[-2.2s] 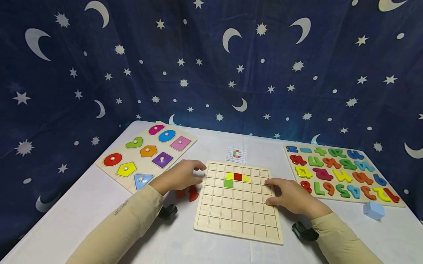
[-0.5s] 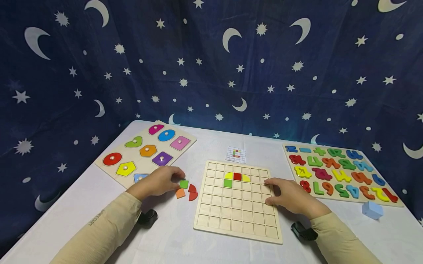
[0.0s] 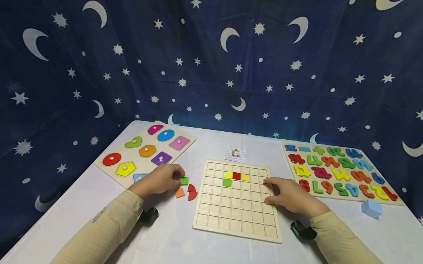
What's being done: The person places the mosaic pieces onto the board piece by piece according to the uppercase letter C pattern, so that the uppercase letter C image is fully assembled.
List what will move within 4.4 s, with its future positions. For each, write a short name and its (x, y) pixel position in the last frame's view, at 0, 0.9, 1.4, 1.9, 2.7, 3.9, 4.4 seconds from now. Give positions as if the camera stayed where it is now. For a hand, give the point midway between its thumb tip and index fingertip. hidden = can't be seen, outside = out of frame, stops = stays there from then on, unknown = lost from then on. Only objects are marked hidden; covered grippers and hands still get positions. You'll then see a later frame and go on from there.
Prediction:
green square mosaic piece: (184, 180) (215, 185) (222, 190) (224, 191) stops
left hand: (183, 182) (215, 186) (222, 190) (223, 191) (225, 190) (223, 188) (225, 186)

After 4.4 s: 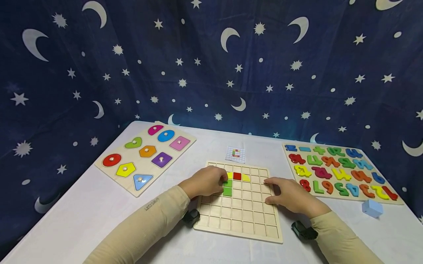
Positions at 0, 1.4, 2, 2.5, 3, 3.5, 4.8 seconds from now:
left hand: (225, 187) (196, 185) (193, 187) (195, 186) (196, 184) (196, 187) (201, 186)

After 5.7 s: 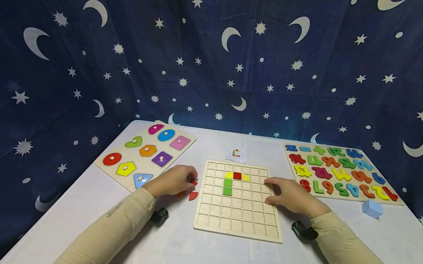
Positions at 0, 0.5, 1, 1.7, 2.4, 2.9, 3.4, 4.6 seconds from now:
red quarter-circle mosaic piece: (194, 183) (195, 182) (197, 184) (209, 188) (225, 196) (228, 200) stops
left hand: (197, 186) (197, 186) (199, 186) (212, 191) (228, 200) (228, 201) (228, 200) (197, 184)

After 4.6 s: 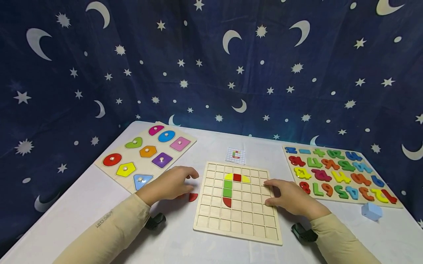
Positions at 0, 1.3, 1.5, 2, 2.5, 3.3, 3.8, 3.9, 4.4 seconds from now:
orange square mosaic piece: hidden (181, 191) (182, 189) (189, 188) (199, 191) (213, 196) (221, 199) (223, 199) (230, 202)
left hand: (197, 185) (180, 193) (181, 191) (188, 190) (199, 192) (213, 196) (220, 199) (221, 199) (229, 201)

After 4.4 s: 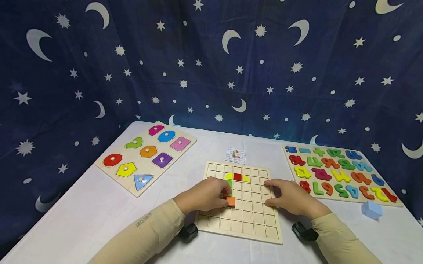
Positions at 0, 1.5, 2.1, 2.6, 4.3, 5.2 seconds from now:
red quarter-circle mosaic piece: hidden hidden hidden hidden (194, 196) (201, 192)
left hand: (229, 201) (235, 202) (235, 202) (227, 197) (193, 199) (201, 194)

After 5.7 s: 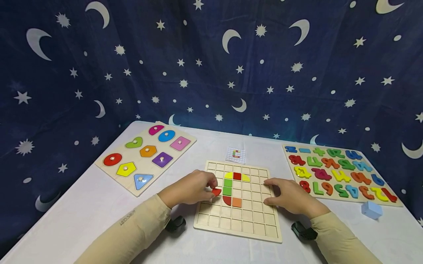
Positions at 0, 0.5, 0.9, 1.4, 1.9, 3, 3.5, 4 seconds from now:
red quarter-circle mosaic piece: (216, 192) (228, 195) (235, 197) (242, 200) (246, 202) (248, 203) (248, 203) hidden
left hand: (216, 194) (229, 196) (235, 198) (242, 201) (246, 204) stops

